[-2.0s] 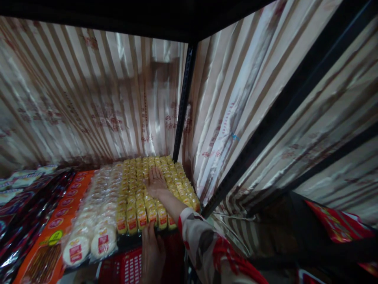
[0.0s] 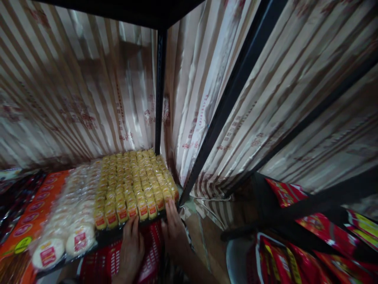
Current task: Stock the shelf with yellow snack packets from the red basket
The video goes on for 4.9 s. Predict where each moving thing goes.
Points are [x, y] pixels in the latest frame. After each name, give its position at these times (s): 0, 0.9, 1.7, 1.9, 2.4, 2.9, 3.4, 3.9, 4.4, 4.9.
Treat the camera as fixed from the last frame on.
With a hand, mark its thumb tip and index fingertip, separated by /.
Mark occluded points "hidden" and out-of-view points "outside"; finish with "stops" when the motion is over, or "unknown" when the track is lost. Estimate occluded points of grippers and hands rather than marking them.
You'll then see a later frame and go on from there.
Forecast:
left hand: [137, 233]/[139, 217] [146, 237]/[154, 216] [145, 238]/[152, 222] [141, 244]/[147, 228] [127, 261]/[135, 241] [119, 265]/[128, 242] [126, 262]/[135, 242] [139, 241]/[145, 219] [152, 227]/[154, 213] [156, 226]/[155, 212]
right hand: [166, 221]/[168, 202] [167, 208]/[171, 196] [164, 220]/[167, 201] [156, 232]/[154, 213] [146, 239]/[141, 220] [146, 238]/[141, 221] [148, 234]/[145, 215] [150, 234]/[145, 216] [148, 235]/[146, 216] [161, 227]/[156, 209]

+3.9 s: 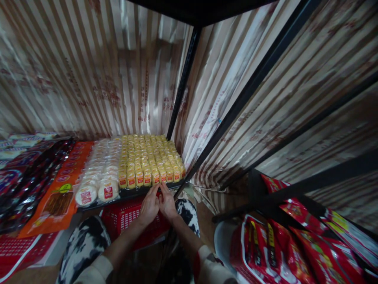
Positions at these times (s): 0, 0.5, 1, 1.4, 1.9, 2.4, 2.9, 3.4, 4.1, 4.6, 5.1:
left hand: [155, 198]/[160, 185] [165, 191]/[166, 183] [168, 190]/[167, 182] [169, 189]/[166, 182] [171, 190]/[167, 182] [171, 191]/[167, 184] [170, 193]/[168, 186] [163, 193]/[162, 186] [161, 192]/[159, 185] [161, 196]/[160, 189] [155, 203]/[156, 195]
right hand: [162, 197]/[159, 184] [162, 196]/[160, 183] [172, 192]/[169, 179] [171, 191]/[169, 177] [171, 191]/[169, 178] [178, 193]/[176, 179] [178, 191]/[175, 178] [175, 199]/[171, 188] [165, 194]/[161, 183] [163, 195]/[160, 185] [165, 202]/[160, 190]

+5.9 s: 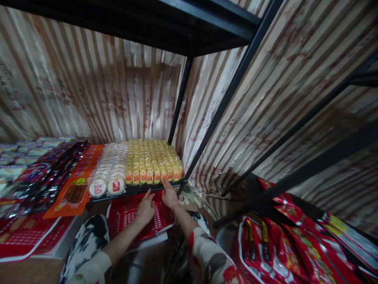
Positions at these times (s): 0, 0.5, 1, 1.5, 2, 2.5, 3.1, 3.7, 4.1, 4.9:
left hand: [152, 202]/[155, 195] [144, 221]/[149, 212] [139, 227]/[145, 218] [141, 213]/[147, 207] [152, 198]/[156, 193] [167, 186]/[167, 180] [169, 182]/[168, 177] [168, 181]/[168, 177] [167, 183]/[169, 178] [147, 198]/[153, 191]

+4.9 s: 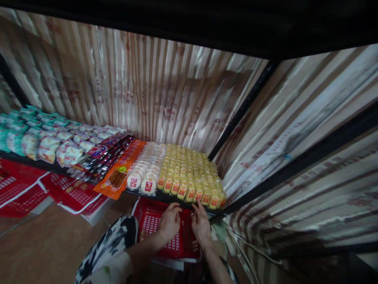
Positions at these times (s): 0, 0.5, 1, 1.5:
left hand: [176, 215]/[184, 211] [134, 232]/[145, 228] [70, 246]/[83, 238] [64, 226]/[79, 223]
right hand: [196, 216]/[191, 205] [180, 218]/[176, 206] [144, 204]/[143, 188] [142, 213]/[143, 201]

